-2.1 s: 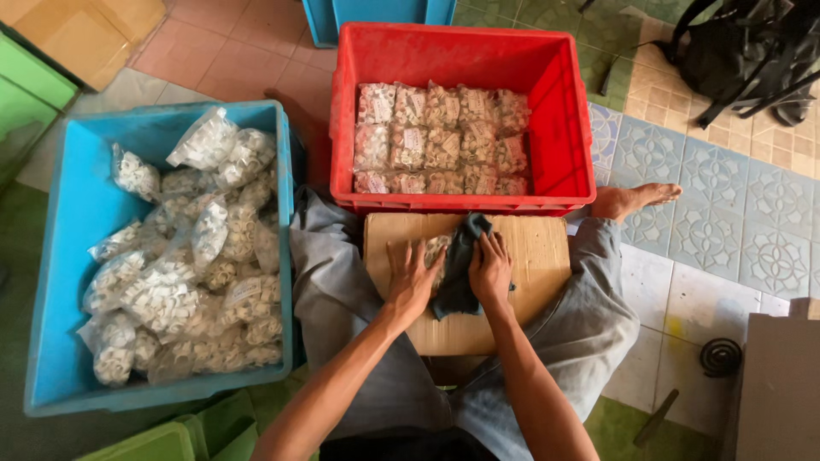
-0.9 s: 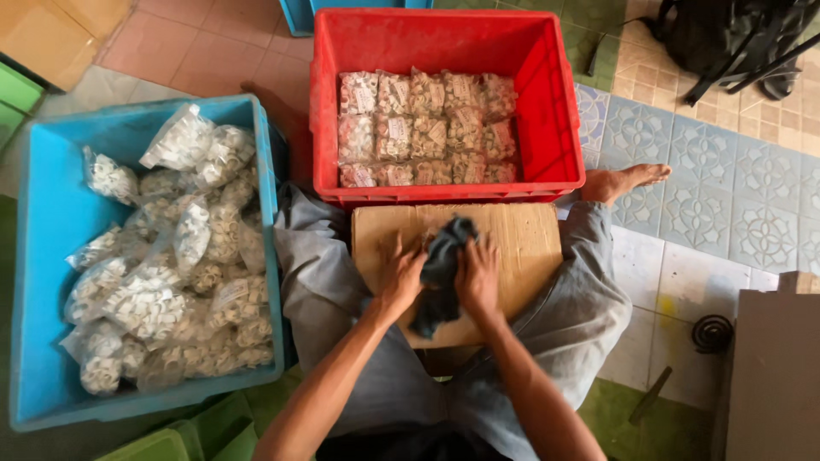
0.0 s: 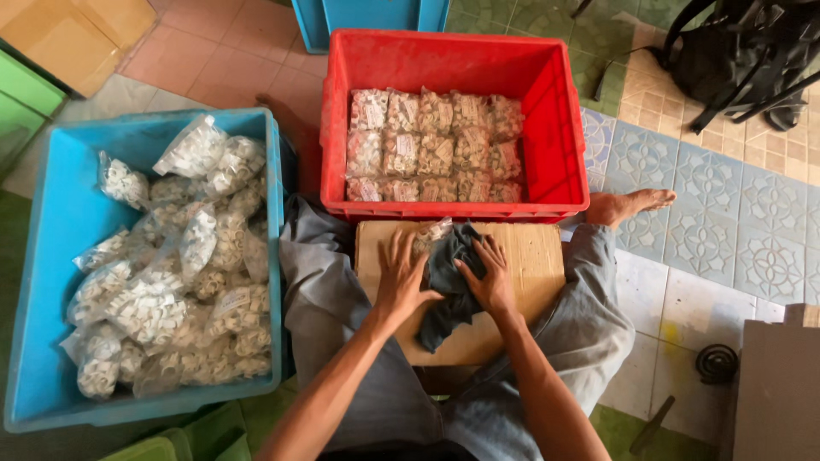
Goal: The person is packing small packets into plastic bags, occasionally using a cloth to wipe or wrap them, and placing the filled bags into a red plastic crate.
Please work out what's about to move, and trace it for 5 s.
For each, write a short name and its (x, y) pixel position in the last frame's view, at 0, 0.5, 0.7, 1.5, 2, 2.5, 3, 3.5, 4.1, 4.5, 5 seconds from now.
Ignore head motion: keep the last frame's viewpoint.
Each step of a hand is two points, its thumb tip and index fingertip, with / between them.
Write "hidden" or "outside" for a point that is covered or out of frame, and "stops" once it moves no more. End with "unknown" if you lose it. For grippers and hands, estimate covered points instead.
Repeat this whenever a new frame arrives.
dark wiping cloth: (448, 284) (471, 287) (455, 297) (457, 309) (455, 314) (460, 304) (454, 306) (447, 312) (452, 327) (458, 303) (462, 307)
clear bag of small white pieces: (434, 241) (449, 271) (450, 262) (450, 262) (455, 263) (448, 275) (447, 277) (444, 274) (442, 278) (452, 244) (442, 259)
left hand: (438, 299)/(426, 254) (446, 296)/(451, 254) (434, 280)/(446, 250) (438, 289)/(447, 251) (446, 288)/(442, 247) (435, 292)/(450, 258) (428, 302)/(448, 254) (431, 303)/(446, 255) (439, 271)/(418, 236) (424, 230)/(430, 236) (441, 284)/(426, 242)
right hand: (455, 261)/(470, 240) (474, 242)/(485, 244) (459, 278)/(468, 253) (480, 259)/(477, 245) (455, 292)/(483, 266) (465, 265)/(469, 250) (468, 246)/(477, 229) (467, 257)/(475, 240) (469, 278)/(475, 271) (487, 250)/(480, 249) (492, 261)/(489, 267)

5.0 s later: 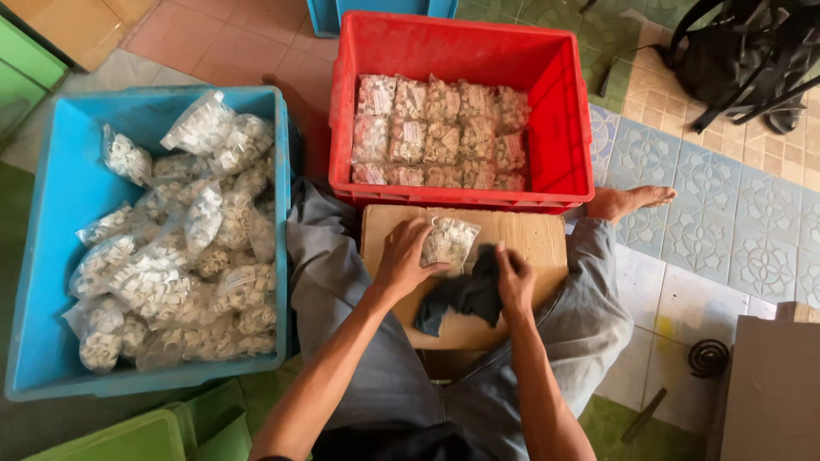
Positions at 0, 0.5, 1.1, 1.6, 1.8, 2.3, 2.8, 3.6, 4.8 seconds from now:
dark wiping cloth: (466, 292) (441, 272) (454, 253) (451, 255) (446, 253) (446, 252) (456, 257) (477, 256) (495, 257)
clear bag of small white pieces: (448, 243) (455, 236) (444, 227) (443, 228) (436, 230) (441, 230) (447, 230) (452, 236) (451, 242)
left hand: (447, 267)/(433, 226) (425, 275)/(437, 251) (423, 271)/(443, 234) (425, 267)/(446, 234) (422, 272)/(443, 236) (421, 280)/(442, 230) (426, 269)/(443, 235) (450, 258)/(446, 225) (452, 255)/(446, 222)
right hand: (497, 247)/(493, 253) (444, 244)/(442, 228) (475, 219)/(478, 210) (461, 220)/(461, 205) (447, 233)/(445, 219) (456, 225)/(452, 211) (466, 220)/(466, 212) (505, 227)/(519, 218) (470, 248)/(477, 257)

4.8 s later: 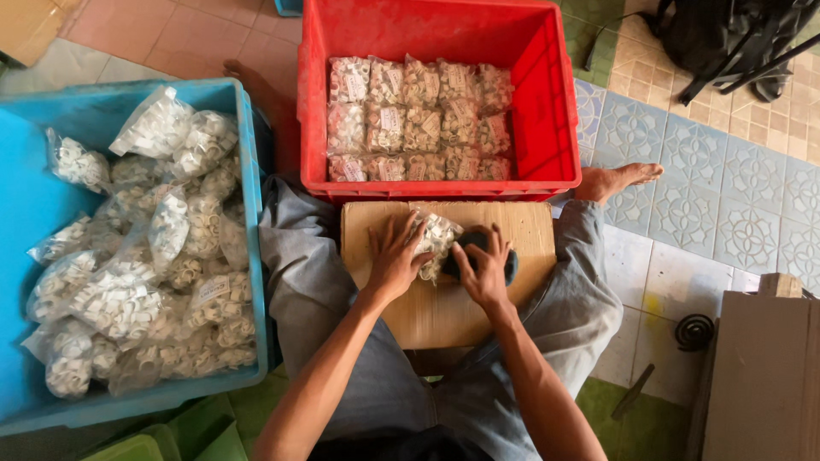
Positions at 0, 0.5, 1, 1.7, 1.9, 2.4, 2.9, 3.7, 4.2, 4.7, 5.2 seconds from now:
dark wiping cloth: (479, 256) (471, 254) (463, 245) (456, 258) (460, 241) (465, 236) (459, 252) (465, 241) (472, 236) (460, 261) (454, 272)
left hand: (434, 256)/(426, 221) (435, 256)/(427, 224) (434, 257)/(423, 223) (433, 266)/(426, 226) (434, 266)/(424, 228) (434, 269)/(426, 228) (432, 267)/(426, 226) (428, 270)/(427, 229) (429, 270)/(430, 229) (424, 269)/(430, 229) (421, 271)/(430, 229)
right hand: (452, 248)/(461, 256) (465, 268)/(470, 229) (450, 231)/(476, 221) (453, 236)/(465, 234) (456, 220)/(470, 218) (459, 217)/(472, 215) (453, 231)/(466, 226) (454, 225)/(471, 228) (470, 205)/(485, 207) (456, 234)/(472, 235) (449, 250)/(467, 247)

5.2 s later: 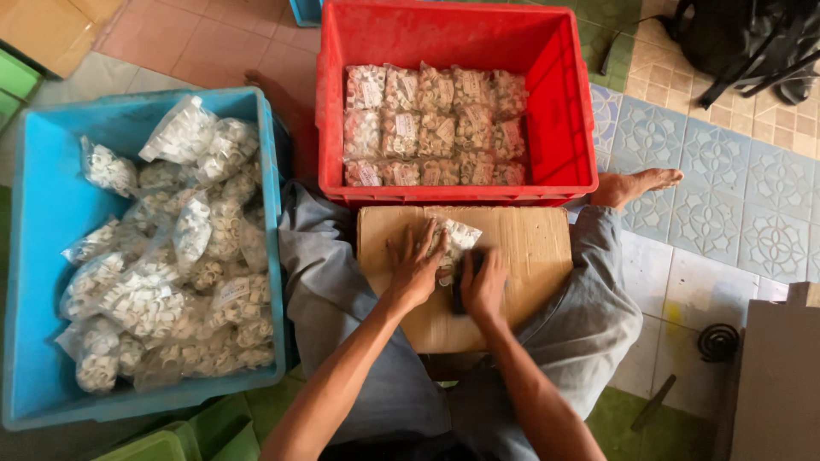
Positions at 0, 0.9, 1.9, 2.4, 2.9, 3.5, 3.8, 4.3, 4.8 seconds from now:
dark wiping cloth: (469, 277) (467, 264) (482, 247) (479, 251) (473, 265) (478, 256) (478, 248) (476, 269) (470, 304)
clear bag of small white pieces: (451, 247) (450, 246) (449, 246) (449, 249) (451, 246) (449, 248) (445, 248) (442, 262) (446, 262)
left hand: (436, 276)/(445, 234) (432, 276)/(443, 234) (434, 273)/(445, 234) (430, 275)/(448, 235) (445, 280)/(447, 235) (443, 277)/(446, 232) (457, 273)/(446, 232) (439, 287)/(443, 253) (441, 281)/(447, 244)
right hand: (464, 255)/(482, 251) (459, 254)/(475, 247) (482, 212)/(492, 211) (474, 225)/(485, 223) (473, 236)/(482, 236) (470, 229)/(480, 228) (465, 225)/(475, 228) (464, 240)/(473, 239) (459, 282)/(468, 284)

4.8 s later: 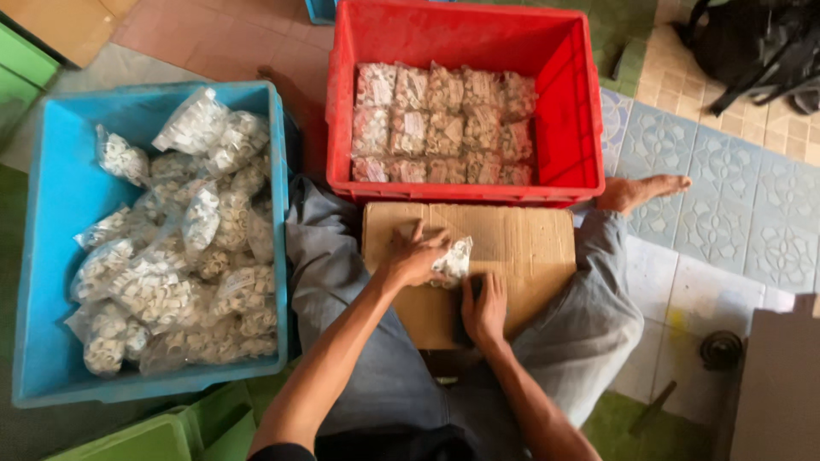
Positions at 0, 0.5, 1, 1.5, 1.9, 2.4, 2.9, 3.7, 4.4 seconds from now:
dark wiping cloth: (473, 302) (469, 300) (477, 243) (465, 299) (474, 264) (479, 263) (471, 285) (468, 283) (466, 297)
left hand: (445, 279)/(452, 242) (444, 275)/(451, 244) (452, 291)/(448, 269) (441, 289)/(445, 239) (443, 292)/(446, 237) (437, 288)/(444, 234) (420, 279)/(453, 239) (439, 284)/(442, 237) (429, 282)/(447, 243)
right hand: (463, 280)/(472, 283) (461, 274)/(473, 276) (456, 213)/(468, 215) (452, 279)/(463, 278) (471, 236)/(487, 239) (477, 213)/(487, 215) (480, 240)/(484, 242) (462, 259)/(473, 255) (468, 270)/(474, 269)

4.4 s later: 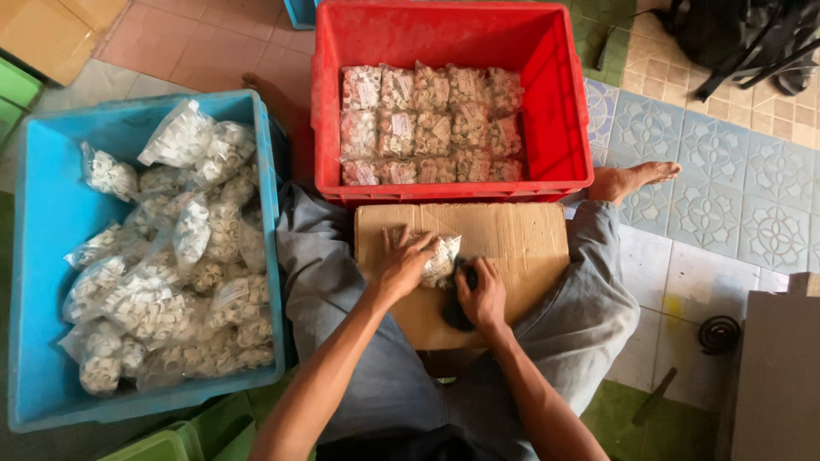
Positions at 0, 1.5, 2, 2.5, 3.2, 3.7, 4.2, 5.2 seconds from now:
dark wiping cloth: (461, 297) (489, 295) stops
clear bag of small white pieces: (439, 259) (440, 253) (459, 240) (549, 120) (516, 111) (514, 104) (476, 129) (476, 129)
left hand: (421, 284)/(437, 244) (426, 291)/(433, 228) (432, 267)/(441, 218) (513, 181)/(522, 121) (510, 132)/(512, 122) (500, 123)/(504, 113) (399, 171)/(404, 135) (223, 260)/(191, 236)
right hand: (459, 270)/(465, 269) (440, 290)/(435, 223) (443, 277)/(447, 213) (521, 180)/(530, 110) (499, 158)/(508, 122) (496, 155)/(506, 118) (411, 178)/(403, 131) (233, 275)/(207, 214)

